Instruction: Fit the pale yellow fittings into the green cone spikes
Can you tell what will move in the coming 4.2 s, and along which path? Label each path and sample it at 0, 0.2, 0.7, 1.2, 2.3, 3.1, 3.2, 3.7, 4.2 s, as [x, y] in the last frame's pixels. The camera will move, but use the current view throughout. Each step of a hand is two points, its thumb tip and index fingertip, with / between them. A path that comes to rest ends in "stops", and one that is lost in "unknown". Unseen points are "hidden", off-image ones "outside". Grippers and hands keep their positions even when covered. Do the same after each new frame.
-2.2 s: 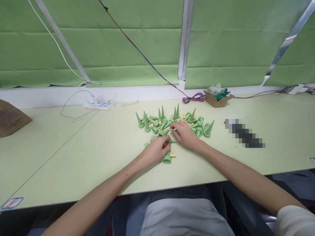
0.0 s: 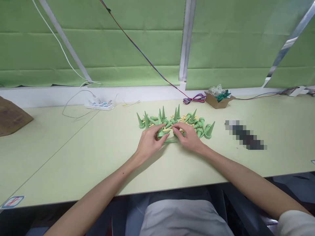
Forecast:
right hand: [174, 128]/[172, 131] [172, 129]/[170, 131] [172, 131]/[170, 133] [171, 132]/[169, 132] [172, 129]/[178, 138] [172, 131]/[173, 137] [172, 130]/[176, 139] [172, 132]/[169, 133] [172, 130]/[177, 138]

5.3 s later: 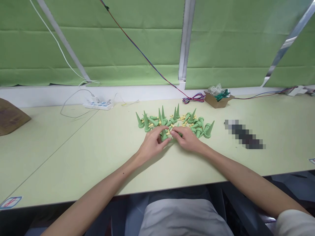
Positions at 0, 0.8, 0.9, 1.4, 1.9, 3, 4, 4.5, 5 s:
green cone spike: [164, 135] [164, 135] [164, 135] [164, 135] [164, 136] [166, 136] [193, 142] stops
left hand: [170, 139]/[169, 129] [170, 138]/[169, 129] [170, 138]/[169, 130] [170, 137]/[168, 129] [170, 139]/[170, 131] [171, 142]/[168, 122] [167, 134]/[165, 125] [165, 134]/[165, 131] [164, 133]/[165, 131]
right hand: [171, 132]/[177, 139] [171, 133]/[172, 135] [171, 133]/[172, 137] [171, 133]/[170, 134] [171, 134]/[172, 137] [172, 128]/[171, 130] [183, 115]/[185, 119] [181, 118]/[181, 120] [180, 119]/[180, 122]

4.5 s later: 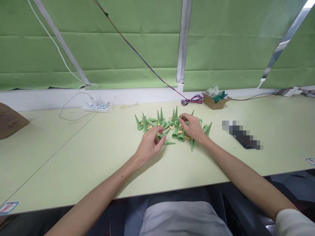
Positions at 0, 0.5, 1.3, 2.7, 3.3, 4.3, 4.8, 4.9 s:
green cone spike: hidden hidden hidden hidden hidden [153, 123] [161, 131] [163, 134]
left hand: [165, 136]/[165, 133] [163, 135]/[164, 133] [157, 131]/[159, 128] [161, 139]/[162, 138] [161, 133]/[161, 135] [158, 130]/[157, 131] [162, 136]/[163, 133] [163, 138]/[164, 135]
right hand: [180, 119]/[180, 121] [179, 121]/[179, 124] [179, 121]/[177, 119] [183, 121]/[180, 124] [183, 125]/[180, 128] [184, 128]/[181, 131] [185, 126]/[181, 128] [186, 126]/[182, 127]

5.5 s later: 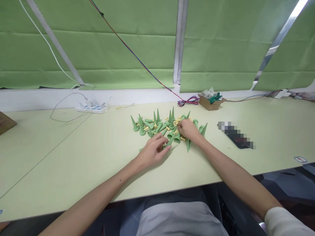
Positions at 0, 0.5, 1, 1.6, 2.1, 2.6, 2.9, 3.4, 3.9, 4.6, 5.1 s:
green cone spike: [170, 142] [167, 142] [167, 142] [167, 142] [167, 142] [165, 142] [165, 141] [163, 138] [162, 138] [161, 139] [159, 137]
pale yellow fitting: hidden hidden hidden hidden hidden [174, 121] [171, 125] [170, 129] [168, 129] [165, 135] [165, 137]
left hand: [169, 147]/[168, 148] [168, 146]/[163, 149] [168, 144]/[166, 146] [168, 143]/[166, 146] [167, 144]/[164, 148] [166, 141]/[163, 144] [166, 138]/[163, 142] [164, 134]/[163, 137] [162, 133]/[161, 136] stops
right hand: [181, 127]/[180, 131] [183, 127]/[180, 130] [180, 127]/[178, 128] [180, 126]/[178, 130] [175, 121]/[174, 124] [174, 121]/[174, 124] [171, 125]/[172, 128] [169, 130]/[166, 130] [170, 128]/[170, 131] [166, 134]/[165, 137] [165, 136]/[165, 137]

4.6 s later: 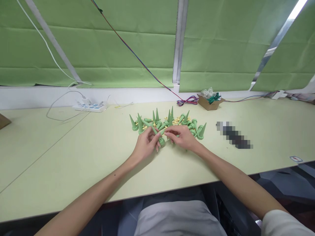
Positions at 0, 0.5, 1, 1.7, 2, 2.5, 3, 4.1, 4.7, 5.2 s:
right hand: [165, 133]/[164, 137] [164, 136]/[164, 137] [165, 134]/[166, 138] [165, 135]/[166, 139] [165, 135]/[166, 139] [164, 135]/[167, 139] [163, 134]/[168, 139] [164, 133]/[169, 139] [163, 133]/[170, 140] [164, 134]/[173, 141]

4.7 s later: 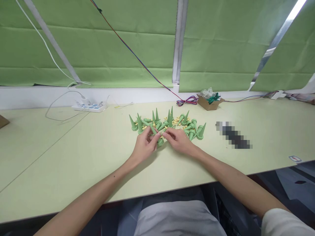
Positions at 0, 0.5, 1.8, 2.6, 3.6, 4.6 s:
green cone spike: [158, 138] [160, 138] [167, 145] [164, 132] [163, 134] [163, 142]
pale yellow fitting: [162, 137] [163, 136] [166, 131] [167, 130] [166, 134] [165, 132]
left hand: [162, 133]/[158, 136] [163, 138]/[161, 139] [164, 135]/[159, 146] [163, 136]/[161, 137] [164, 138]/[159, 144] [164, 133]/[160, 146]
right hand: [163, 133]/[170, 140] [164, 134]/[172, 142] [168, 129]/[173, 139] [169, 127]/[173, 138] [166, 131]/[174, 140] [166, 132]/[171, 139]

